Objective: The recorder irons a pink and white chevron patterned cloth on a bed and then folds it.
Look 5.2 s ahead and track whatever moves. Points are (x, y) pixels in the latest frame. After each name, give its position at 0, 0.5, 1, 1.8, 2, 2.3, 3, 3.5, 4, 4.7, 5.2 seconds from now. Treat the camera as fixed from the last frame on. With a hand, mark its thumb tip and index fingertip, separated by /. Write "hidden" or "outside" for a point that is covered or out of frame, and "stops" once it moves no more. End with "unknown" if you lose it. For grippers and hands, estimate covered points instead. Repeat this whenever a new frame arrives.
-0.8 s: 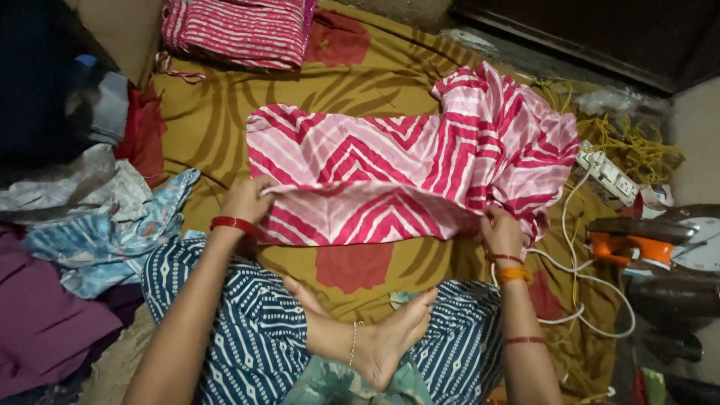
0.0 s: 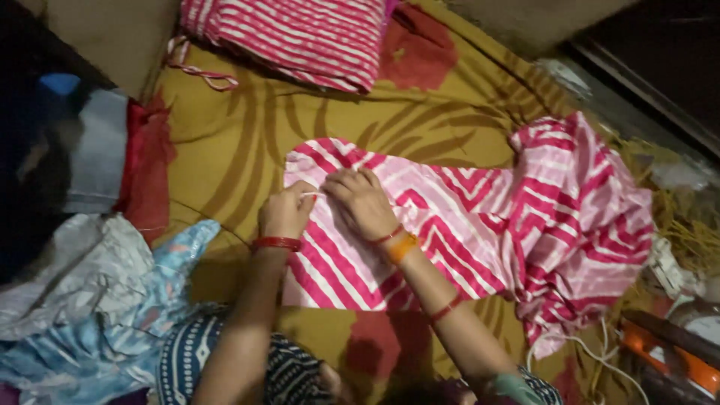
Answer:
pink and white chevron cloth: (478, 234) (468, 217) (465, 212) (455, 208) (452, 204) (448, 198) (428, 203) (427, 200) (427, 198) (420, 198) (420, 201)
left hand: (313, 198)/(312, 192) (315, 178)/(310, 162) (300, 175)/(281, 165) (310, 173)/(291, 163) (311, 166)/(271, 130) (294, 172)/(298, 142) (240, 172)/(238, 133) stops
right hand: (333, 199)/(326, 186) (348, 189)/(352, 192) (317, 146)/(317, 131) (309, 154)/(307, 146) (305, 150)/(304, 141) (312, 152)/(305, 132) (450, 161)/(450, 153) (448, 160)/(445, 158) (443, 158)/(442, 147) (419, 152)/(420, 146) (427, 171)/(430, 170)

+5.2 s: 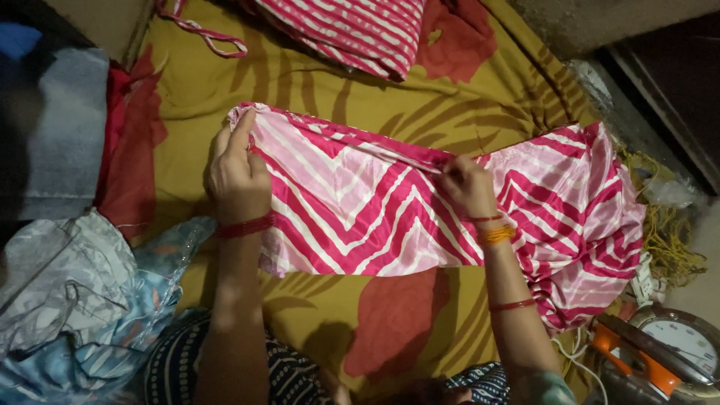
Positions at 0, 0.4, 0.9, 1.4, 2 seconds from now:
pink and white chevron cloth: (441, 209) (439, 212) (429, 235) (530, 235) (513, 347)
left hand: (250, 153)/(248, 110) (247, 152)/(249, 109) (220, 171)/(225, 124) (270, 227)/(295, 200) (304, 333)/(328, 296)
right hand: (443, 174)/(446, 173) (437, 166)/(442, 153) (443, 199)/(448, 198) (583, 238)/(592, 224) (558, 341)/(552, 335)

